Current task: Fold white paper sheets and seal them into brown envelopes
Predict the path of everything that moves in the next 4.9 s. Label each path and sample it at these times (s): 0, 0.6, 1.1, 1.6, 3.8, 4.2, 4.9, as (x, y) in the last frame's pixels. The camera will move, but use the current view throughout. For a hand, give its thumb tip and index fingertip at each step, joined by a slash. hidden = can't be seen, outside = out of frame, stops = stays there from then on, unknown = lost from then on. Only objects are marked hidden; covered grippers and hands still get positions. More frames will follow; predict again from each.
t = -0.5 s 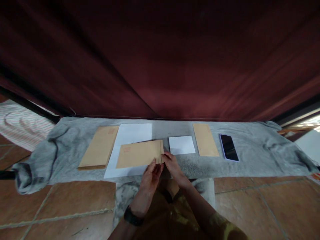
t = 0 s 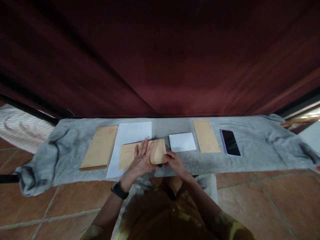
left hand: (157, 167)/(153, 143) (155, 169)/(155, 143) (155, 168)/(155, 144) (156, 170)/(156, 144) (145, 169)/(148, 143) (145, 169)/(148, 142) (144, 165)/(145, 141)
right hand: (163, 156)/(162, 158) (165, 158)/(165, 158) (165, 155)/(162, 155) (156, 146)/(155, 152) unknown

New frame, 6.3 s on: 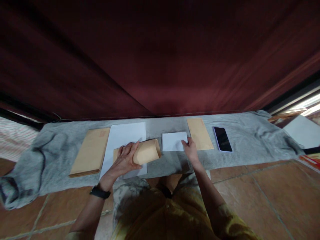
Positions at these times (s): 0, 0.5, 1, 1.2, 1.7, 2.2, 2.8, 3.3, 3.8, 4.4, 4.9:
brown envelope: (138, 153) (137, 153) (137, 154) (137, 153) (136, 153) (139, 153) (143, 153) (150, 153) (153, 151) (156, 152) (155, 153)
folded white paper: (175, 141) (172, 144) (169, 146) (169, 146) (168, 146) (168, 148) (165, 151) (173, 152) (179, 153) (180, 152) (178, 149)
left hand: (140, 166)/(139, 142) (140, 166)/(138, 142) (140, 166)/(139, 142) (140, 166)/(139, 142) (139, 166)/(140, 142) (141, 166)/(142, 142) (144, 167)/(146, 142) (152, 166)/(157, 144) (155, 162)/(163, 142) (157, 161)/(166, 144) (155, 165)/(161, 144)
right hand: (183, 141)/(183, 142) (181, 143)/(179, 142) (177, 144)/(175, 144) (177, 145)/(174, 144) (176, 145)/(174, 143) (176, 147)/(175, 148) (172, 150)/(172, 154) (174, 155)/(174, 157) stops

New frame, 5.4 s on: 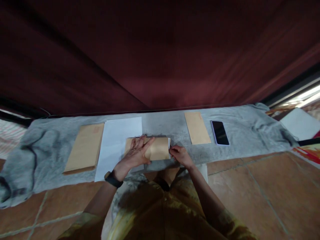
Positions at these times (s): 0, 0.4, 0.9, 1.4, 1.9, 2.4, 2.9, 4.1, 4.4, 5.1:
left hand: (148, 162)/(152, 139) (148, 161)/(153, 139) (148, 162)/(152, 139) (148, 162)/(152, 139) (148, 162)/(152, 140) (148, 162)/(152, 141) (148, 162)/(152, 142) (160, 164)/(161, 149) (161, 164)/(162, 150) (163, 165)/(164, 150)
right hand: (170, 151)/(170, 156) (171, 151)/(168, 154) (170, 151)/(167, 152) (169, 151)/(167, 152) (170, 151)/(168, 152) (170, 151)/(168, 152) (170, 151)/(168, 151) (170, 151)/(169, 151) (170, 150)/(169, 151) (171, 150)/(168, 149)

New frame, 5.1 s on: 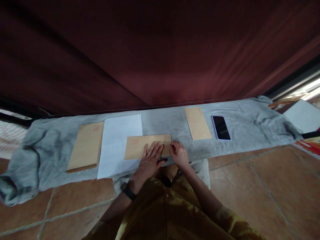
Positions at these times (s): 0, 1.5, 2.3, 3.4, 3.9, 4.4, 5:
brown envelope: (149, 147) (148, 147) (148, 147) (161, 142) (169, 133) (168, 132) (165, 132)
left hand: (164, 161)/(165, 147) (161, 161)/(156, 147) (159, 154)/(162, 145) (157, 154)/(165, 146) (164, 155)/(165, 146) (163, 154)/(166, 147) (161, 153)/(164, 149)
right hand: (171, 146)/(169, 145) (164, 161)/(160, 150) (165, 141)/(162, 136) (177, 145)/(178, 146) (179, 142)/(181, 144) (176, 142)/(178, 141) (177, 144)/(177, 140)

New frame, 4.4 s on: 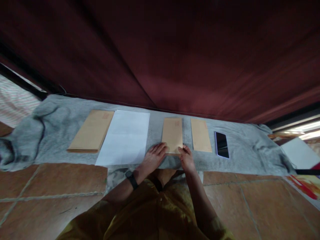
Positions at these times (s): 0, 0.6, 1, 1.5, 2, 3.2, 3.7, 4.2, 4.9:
left hand: (163, 156)/(168, 150) (162, 154)/(165, 152) (162, 154)/(165, 150) (162, 152)/(164, 150) (162, 153)/(165, 150) (173, 168)/(173, 154) (167, 166)/(171, 153) (164, 166)/(167, 152) (168, 166)/(170, 152)
right hand: (179, 147)/(180, 147) (179, 150)/(179, 146) (176, 156)/(175, 152) (177, 153)/(176, 153) (177, 152)/(177, 152) (178, 152)/(176, 150) (169, 162)/(167, 151) (169, 163)/(168, 152) (175, 162)/(174, 152)

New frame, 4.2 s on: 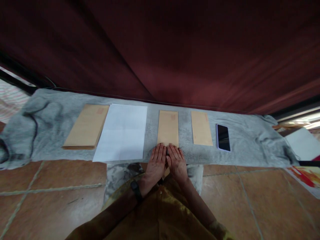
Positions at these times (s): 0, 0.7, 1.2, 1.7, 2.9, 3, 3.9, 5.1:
right hand: (168, 157)/(167, 147) (174, 156)/(173, 146) (167, 156)/(166, 146) (173, 156)/(173, 146) (170, 155)/(169, 146) (170, 155)/(169, 146) stops

